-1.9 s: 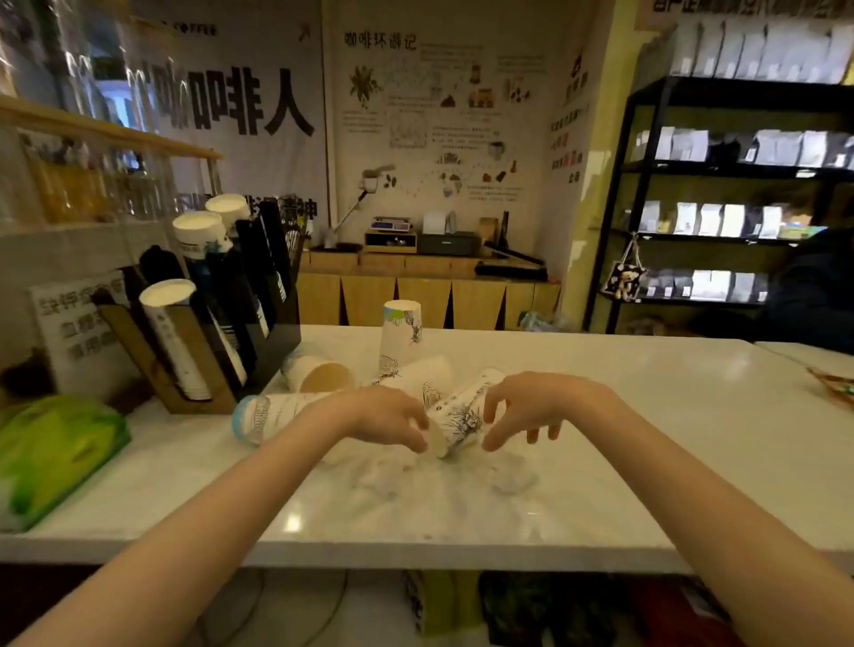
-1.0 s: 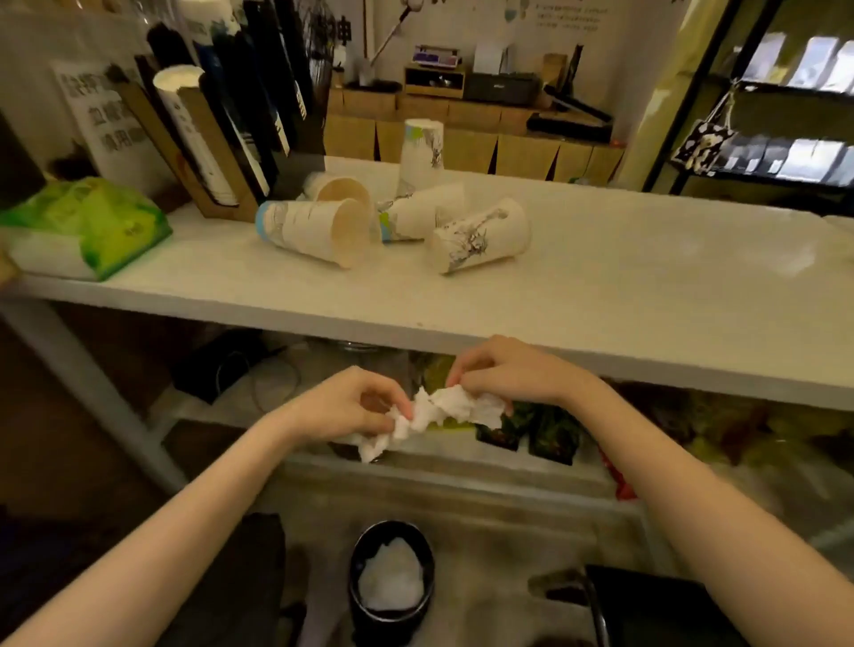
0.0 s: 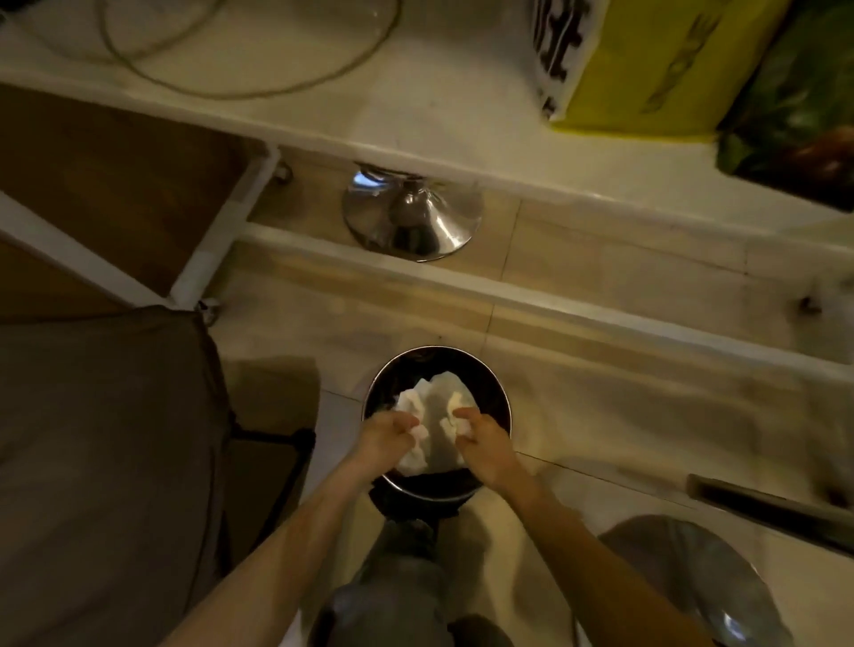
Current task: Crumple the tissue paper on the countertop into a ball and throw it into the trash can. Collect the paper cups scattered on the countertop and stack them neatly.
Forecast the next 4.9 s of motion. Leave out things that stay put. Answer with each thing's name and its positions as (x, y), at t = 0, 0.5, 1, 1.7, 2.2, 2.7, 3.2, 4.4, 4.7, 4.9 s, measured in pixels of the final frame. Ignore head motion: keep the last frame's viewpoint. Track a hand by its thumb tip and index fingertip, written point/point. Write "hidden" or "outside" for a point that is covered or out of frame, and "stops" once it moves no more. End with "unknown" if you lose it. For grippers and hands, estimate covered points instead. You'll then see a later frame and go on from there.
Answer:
left hand: (408, 438)/(417, 421) (411, 448)/(400, 395) unknown
right hand: (460, 434)/(454, 408) (475, 439)/(483, 390) unknown

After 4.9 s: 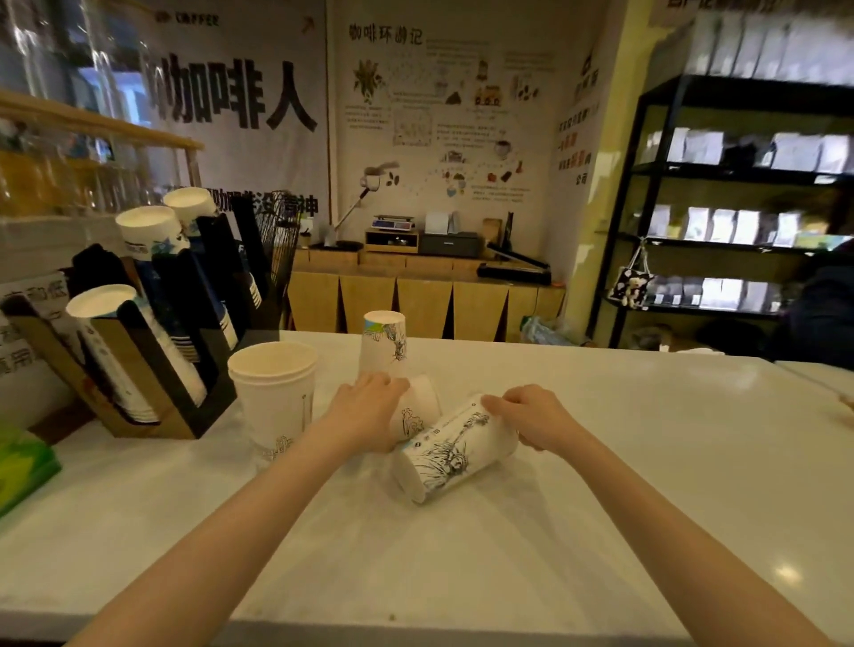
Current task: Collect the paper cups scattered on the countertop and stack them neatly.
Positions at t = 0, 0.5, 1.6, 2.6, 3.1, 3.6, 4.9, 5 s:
white paper cup with blue base: (276, 410) (276, 410) (276, 410) (272, 419) (302, 300) (374, 264) (375, 338) (372, 332)
paper cup with green and blue base: (411, 408) (403, 364) (264, 339) hidden hidden hidden hidden hidden
paper cup with black plant drawing: (456, 448) (488, 448) (326, 218) (279, 348) hidden hidden hidden hidden
short stack of printed paper cups: (383, 344) (383, 344) (383, 344) (383, 344) (383, 344) (383, 344) (381, 398) (373, 390)
left hand: (404, 441)/(408, 376) (418, 394)/(381, 329) (297, 365)/(245, 322) (316, 449)/(260, 372) (290, 326)/(245, 286) (363, 245)/(337, 212) (405, 399)/(365, 355) (396, 392)/(356, 349)
right hand: (483, 395)/(502, 423) (480, 364)/(492, 386) (357, 221)/(356, 220) (277, 362)/(278, 341) (370, 294)/(377, 270) (417, 319)/(406, 307) (397, 374)/(383, 377) (390, 362)/(377, 363)

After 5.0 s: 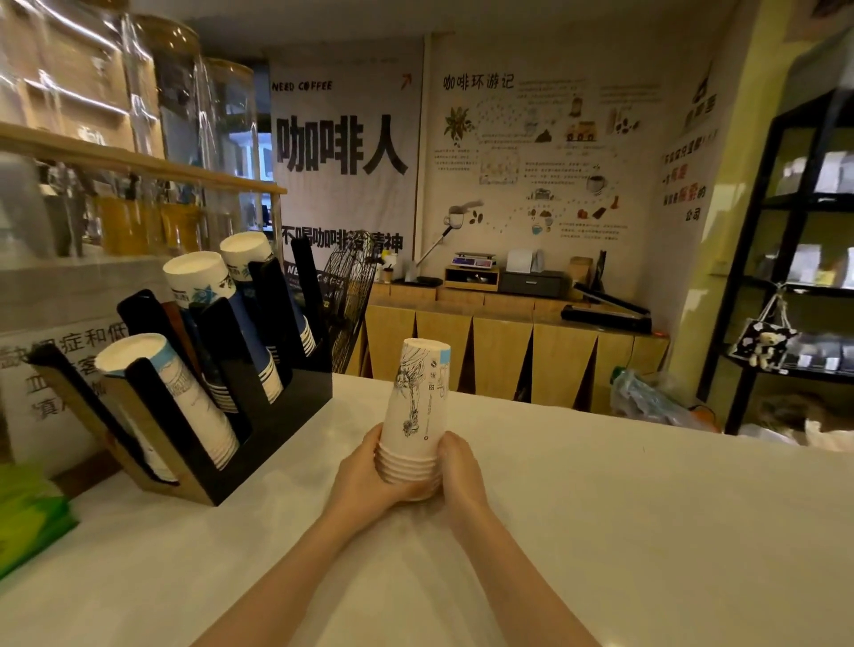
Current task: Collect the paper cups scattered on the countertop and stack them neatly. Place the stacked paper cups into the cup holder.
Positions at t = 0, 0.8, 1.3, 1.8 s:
white paper cup with blue base: (416, 402) (197, 178) (87, 246) (93, 337)
short stack of printed paper cups: (408, 483) (124, 274) (86, 339) hidden
left hand: (440, 482)/(400, 418) (196, 293)/(110, 188) (144, 346)/(87, 269) (127, 357)/(80, 315)
right hand: (439, 436)/(425, 434) (233, 253)/(205, 243) (158, 303)/(158, 279) (185, 376)/(154, 378)

